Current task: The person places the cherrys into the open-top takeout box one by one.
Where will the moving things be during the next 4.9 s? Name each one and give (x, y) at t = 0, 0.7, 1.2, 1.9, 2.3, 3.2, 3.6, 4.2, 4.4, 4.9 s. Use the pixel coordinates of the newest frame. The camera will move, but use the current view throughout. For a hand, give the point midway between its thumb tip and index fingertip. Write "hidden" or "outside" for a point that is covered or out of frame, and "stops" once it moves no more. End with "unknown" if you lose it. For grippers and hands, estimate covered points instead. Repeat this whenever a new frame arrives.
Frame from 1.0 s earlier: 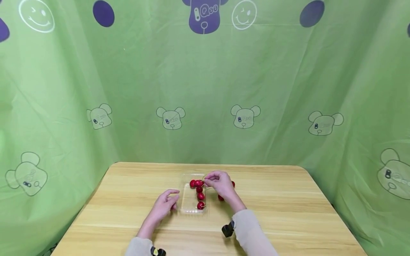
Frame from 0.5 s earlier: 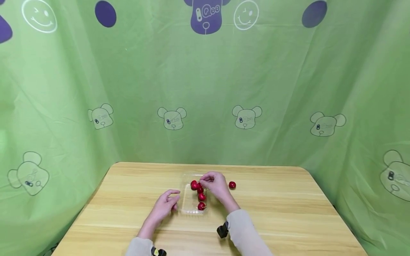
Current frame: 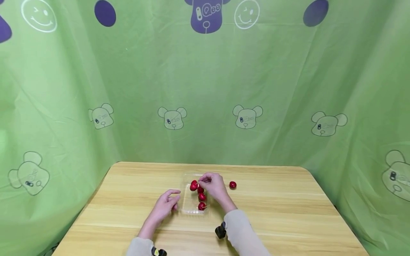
right hand: (209, 181) (208, 182) (208, 183) (208, 184) (210, 184) (211, 184) (214, 180) (229, 181) (231, 183) (230, 188)

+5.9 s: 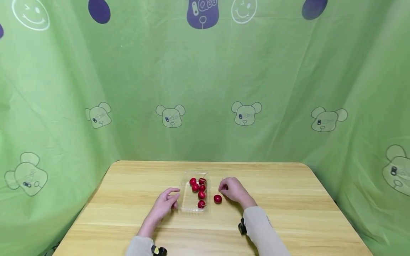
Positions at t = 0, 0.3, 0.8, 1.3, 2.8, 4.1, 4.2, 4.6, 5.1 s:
red cherry: (218, 199) (212, 196) (210, 196) (211, 197) (220, 198) (207, 190) (205, 190) (199, 190) (195, 191)
right hand: (230, 190) (230, 191) (230, 192) (231, 192) (236, 186) (223, 180) (221, 180) (216, 179) (211, 181)

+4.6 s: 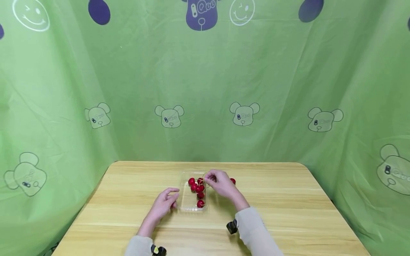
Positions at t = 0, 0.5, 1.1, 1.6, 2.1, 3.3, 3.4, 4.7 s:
red cherry: (198, 189) (194, 191) (194, 192) (194, 193) (194, 194) (189, 204) stops
right hand: (214, 179) (210, 181) (209, 183) (209, 185) (209, 186) (233, 176) (235, 176) (232, 187)

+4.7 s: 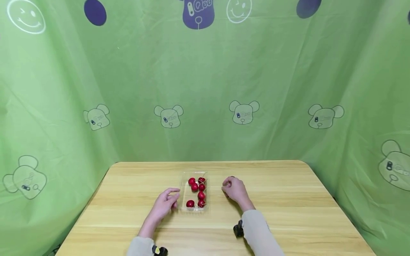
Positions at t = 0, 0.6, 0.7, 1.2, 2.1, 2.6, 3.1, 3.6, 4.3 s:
red cherry: (232, 178) (232, 180) (231, 179) (227, 179) (227, 179) (223, 186) (221, 186) (217, 185) (212, 182)
right hand: (233, 185) (234, 188) (235, 187) (238, 186) (240, 182) (240, 180) (238, 179) (235, 178) (229, 175)

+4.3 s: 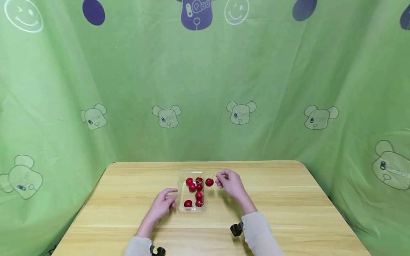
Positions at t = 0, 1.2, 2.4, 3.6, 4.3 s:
red cherry: (209, 182) (200, 187) (191, 195) (192, 194) (192, 198)
right hand: (227, 175) (211, 180) (207, 187) (210, 188) (212, 187)

